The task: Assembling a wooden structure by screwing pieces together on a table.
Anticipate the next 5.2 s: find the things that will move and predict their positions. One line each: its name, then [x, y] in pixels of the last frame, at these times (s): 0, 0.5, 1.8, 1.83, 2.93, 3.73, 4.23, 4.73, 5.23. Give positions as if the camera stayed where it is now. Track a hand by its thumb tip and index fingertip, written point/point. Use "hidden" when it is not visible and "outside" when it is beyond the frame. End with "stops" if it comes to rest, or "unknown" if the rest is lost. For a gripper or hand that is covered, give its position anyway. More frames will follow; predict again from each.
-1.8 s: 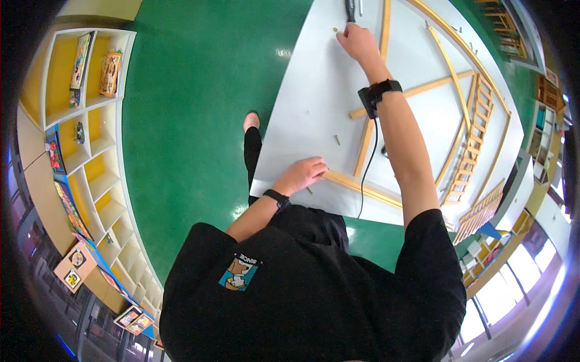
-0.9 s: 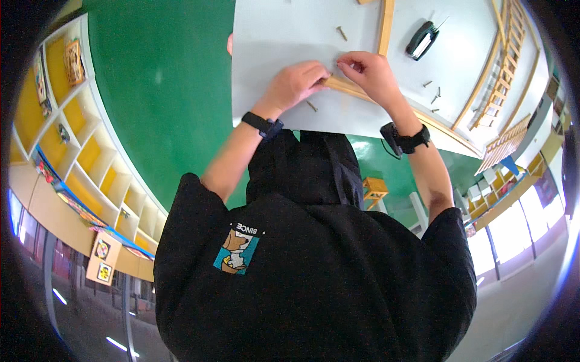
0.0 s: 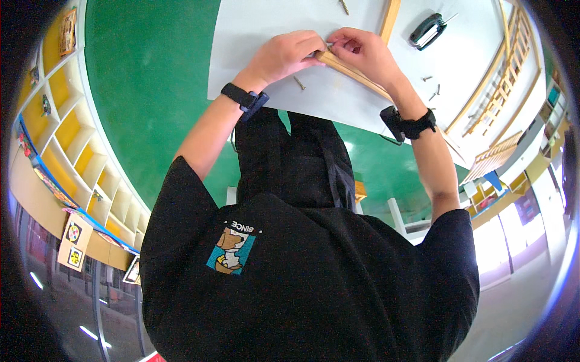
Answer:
right hand: [335, 45]/[333, 41] [335, 40]/[336, 37] [346, 46]/[338, 42] [345, 46]/[338, 42] [346, 45]/[339, 42] [345, 38]/[347, 41] [343, 40]/[340, 41] [342, 45]/[336, 44] [340, 37]/[341, 40]

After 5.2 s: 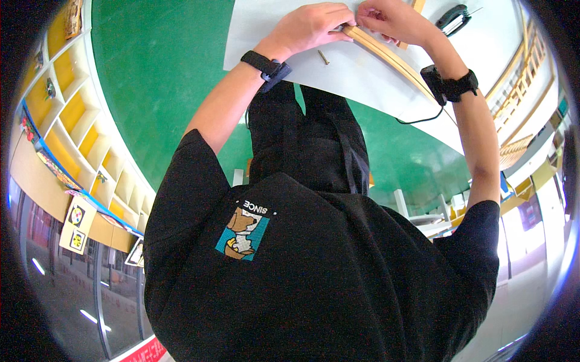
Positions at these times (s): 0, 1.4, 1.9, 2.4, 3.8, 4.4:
pair of long wooden rails bolted at one end: [417, 82] [418, 82] [416, 80] hidden [451, 116] [437, 105]
right hand: [365, 15]/[365, 19] [363, 18]/[364, 21] [366, 17]/[369, 25] [363, 19]/[366, 21] [316, 24]/[316, 19] [396, 110]/[390, 108]

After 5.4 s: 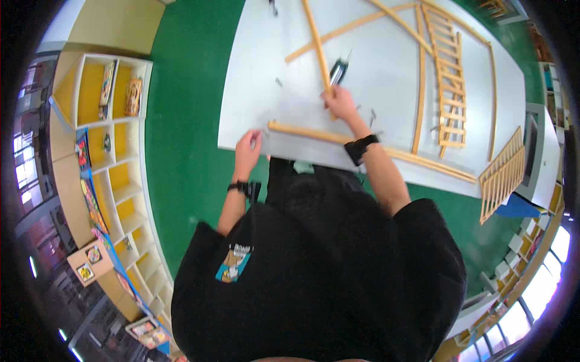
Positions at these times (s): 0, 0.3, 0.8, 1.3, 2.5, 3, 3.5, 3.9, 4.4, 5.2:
pair of long wooden rails bolted at one end: [385, 151] [403, 154] [388, 149] [387, 145] [374, 141] [369, 141] [375, 143] [380, 139] [387, 134] [390, 132]
flat wooden slat: [314, 32] [393, 84] [434, 112] [423, 109] [414, 115] [403, 117] [402, 120] [410, 112] [417, 100] [413, 84]
left hand: [261, 133]/[260, 128] [301, 125]/[299, 114] [302, 130]/[301, 122] [307, 120]/[300, 122] [306, 114]/[305, 122] [305, 117]/[303, 125] [299, 123]/[299, 129] [303, 113]/[307, 124] [304, 125]/[307, 132] [309, 125]/[310, 135]
right hand: [323, 93]/[326, 94] [381, 131]/[382, 130] [406, 160]/[405, 159] [402, 157]/[402, 157] [393, 164]/[391, 163] [385, 165]/[382, 165] [386, 162]/[385, 161] [393, 159]/[390, 158] [400, 146]/[397, 143] [404, 135]/[400, 135]

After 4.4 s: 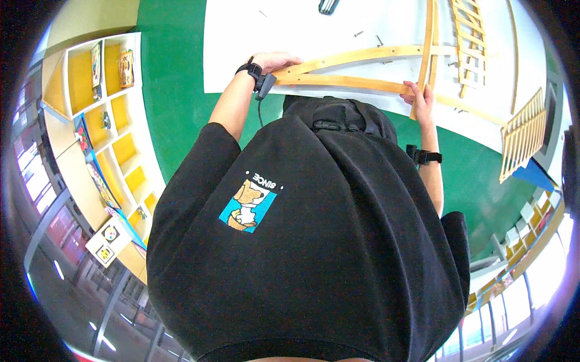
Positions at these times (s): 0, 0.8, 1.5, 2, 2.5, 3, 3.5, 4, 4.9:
pair of long wooden rails bolted at one end: [399, 70] [400, 67] [394, 61] [407, 59] [422, 60] [423, 60] [418, 68] [401, 78] [385, 92]
flat wooden slat: [430, 29] [426, 11] [428, 24] [426, 9] [492, 37] [511, 85] [533, 113] [510, 117] [514, 96]
left hand: [302, 60]/[306, 67] [306, 60]/[309, 71] [303, 62]/[306, 74] [299, 59]/[292, 76] [298, 62]/[292, 78] [293, 59]/[286, 77] [266, 53]/[257, 69] [213, 54]/[200, 73] [235, 65]/[223, 78]
right hand: [414, 82]/[410, 79] [418, 69]/[413, 70] [412, 71]/[411, 68] [410, 57]/[406, 52] [453, 87]/[455, 86] [462, 80]/[456, 83] [495, 105]/[491, 101] [507, 117]/[503, 119] [489, 98]/[484, 99]

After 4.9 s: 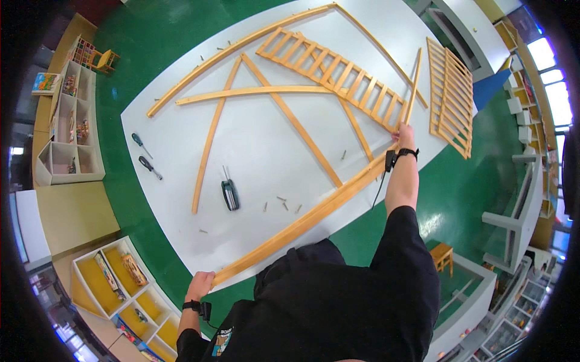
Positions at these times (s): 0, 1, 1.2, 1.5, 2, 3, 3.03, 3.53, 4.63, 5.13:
pair of long wooden rails bolted at one end: [322, 210] [336, 193] [331, 207] [338, 216] [333, 219] [337, 205] [337, 204] [333, 218] [317, 225] [303, 236]
flat wooden slat: [414, 86] [426, 133] [427, 136] [426, 146] [416, 139] [408, 136] [408, 136] [408, 133] [379, 148] [289, 186]
left hand: [213, 270]/[212, 280] [253, 254]/[243, 258] [255, 258]/[243, 262] [262, 258]/[254, 255] [271, 260]/[267, 251] [223, 250]/[220, 251] [222, 248]/[220, 248] [234, 260]/[228, 255] [243, 268]/[232, 257] [252, 266]/[241, 255]
right hand: [400, 118]/[398, 122] [394, 174]/[390, 176] [396, 172]/[388, 175] [397, 175]/[390, 181] [390, 170]/[391, 177] [383, 172]/[386, 178] [383, 172]/[386, 178] [383, 170]/[385, 174] [376, 196]/[364, 199] [301, 213]/[293, 218]

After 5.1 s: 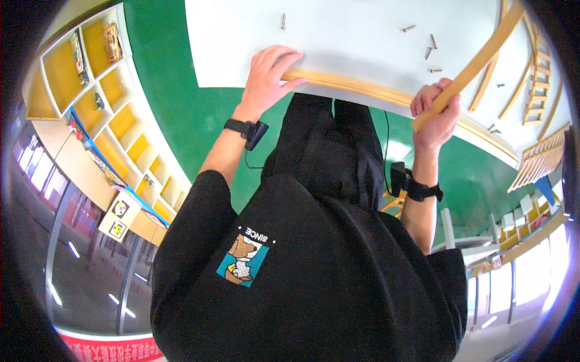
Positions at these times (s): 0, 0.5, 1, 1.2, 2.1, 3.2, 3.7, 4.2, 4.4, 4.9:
pair of long wooden rails bolted at one end: [412, 101] [431, 107] [426, 103] [419, 97] [416, 96] [415, 93] [420, 94] [417, 90] [425, 93] [436, 97]
flat wooden slat: [480, 59] [469, 65] [475, 41] [456, 24] [411, 3] [421, 7] outside outside outside outside
left hand: [303, 77]/[300, 52] [315, 72]/[324, 58] [323, 64]/[319, 56] [321, 62]/[317, 61] [325, 60]/[312, 68] [317, 43]/[314, 60] [320, 53]/[320, 56] [314, 39]/[318, 51] [316, 43]/[319, 46] [313, 46]/[306, 48]
right hand: [459, 92]/[438, 81] [445, 96]/[428, 89] [450, 87]/[434, 82] [442, 73]/[426, 71] [417, 50]/[396, 53] [421, 53]/[399, 55] [411, 53]/[387, 52] [407, 47]/[384, 46] [407, 47]/[386, 46] [404, 46]/[389, 54]

